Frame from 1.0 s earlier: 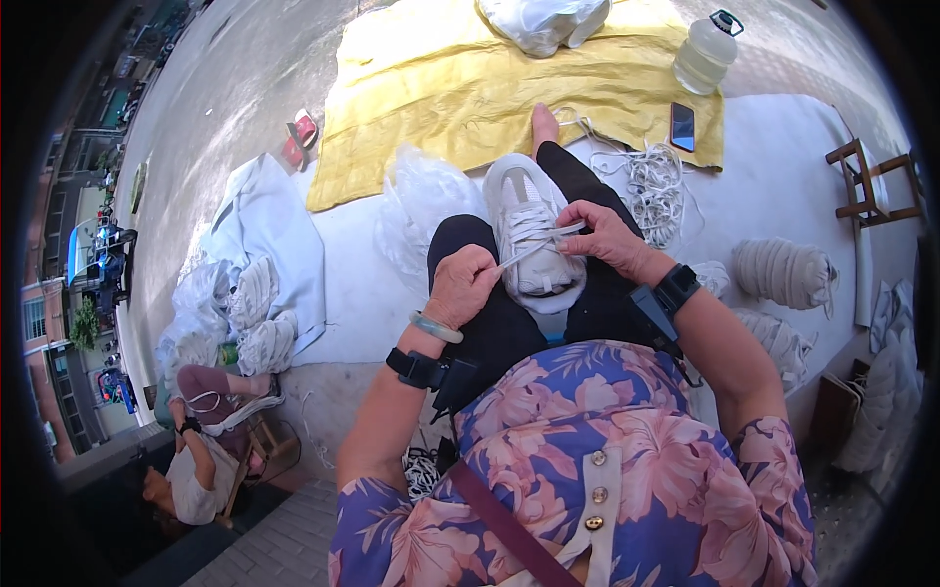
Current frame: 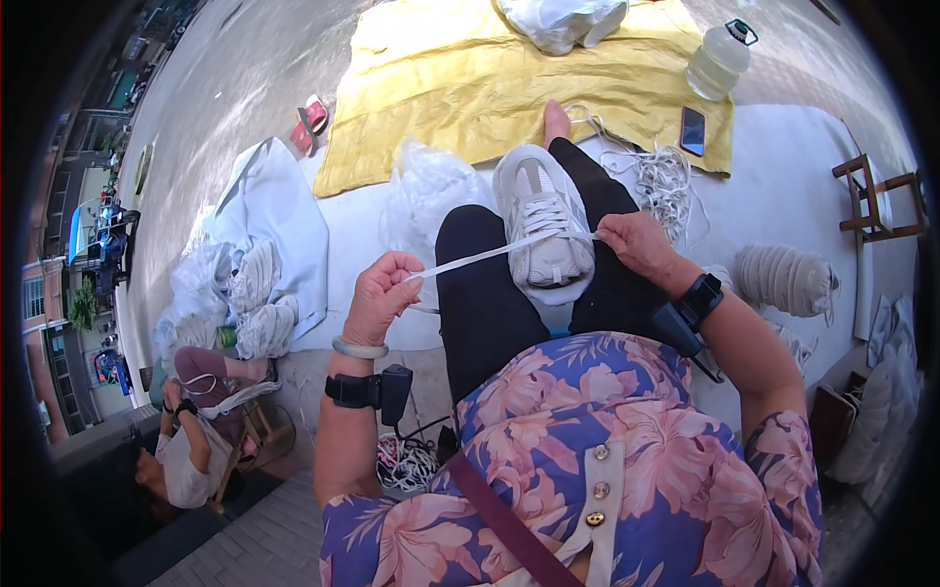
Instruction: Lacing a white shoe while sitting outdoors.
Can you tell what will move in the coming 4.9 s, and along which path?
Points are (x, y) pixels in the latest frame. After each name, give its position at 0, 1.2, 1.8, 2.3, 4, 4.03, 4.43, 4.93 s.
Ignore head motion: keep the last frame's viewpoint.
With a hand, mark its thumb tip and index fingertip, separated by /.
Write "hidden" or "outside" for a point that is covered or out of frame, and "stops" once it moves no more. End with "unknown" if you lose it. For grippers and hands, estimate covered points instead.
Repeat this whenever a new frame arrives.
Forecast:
white shoelace: (540, 236) (569, 224) (570, 224) (564, 221) (562, 203) stops
left hand: (417, 277)/(418, 270) (518, 241)/(519, 243) (527, 258)/(525, 245) (531, 261)/(527, 241) (533, 249)/(532, 238) (532, 249)/(531, 238) (535, 248)/(535, 237) (538, 240)/(534, 233)
right hand: (599, 232)/(605, 236) (850, 98)/(833, 78) (718, 156)/(707, 153) (563, 249)/(563, 245) (557, 243)/(558, 236) stops

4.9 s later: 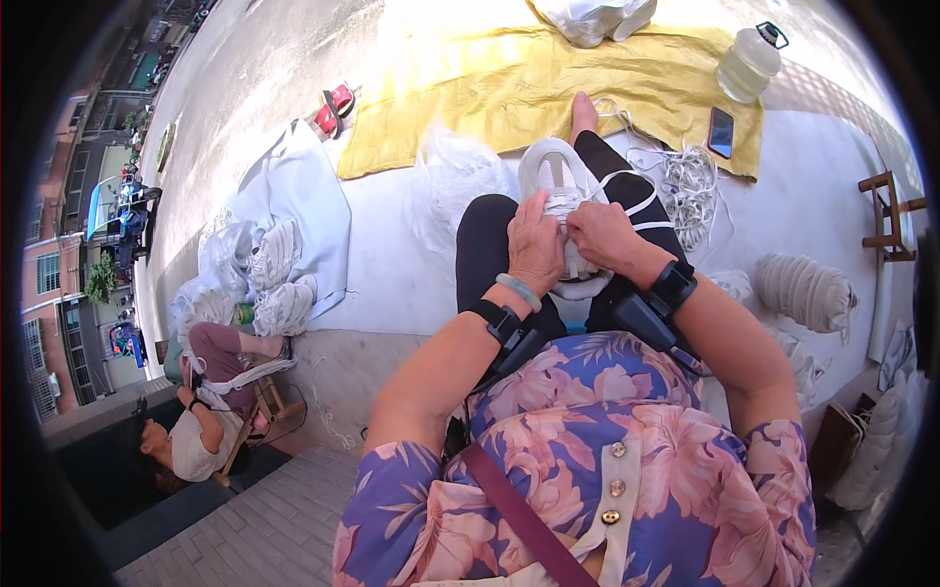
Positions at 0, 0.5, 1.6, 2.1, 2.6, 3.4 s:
white shoelace: (585, 198) (578, 222) (568, 198) (557, 218) (554, 219) (562, 227)
left hand: (559, 233)/(555, 226) (443, 248)/(437, 249) (567, 217)/(568, 203) (536, 229)/(546, 231) (527, 213)/(533, 214) (480, 228)/(473, 234)
right hand: (577, 236)/(575, 231) (641, 186)/(639, 177) (588, 203)/(580, 187) (585, 219)/(569, 212) (577, 233)/(576, 227) (619, 200)/(619, 206)

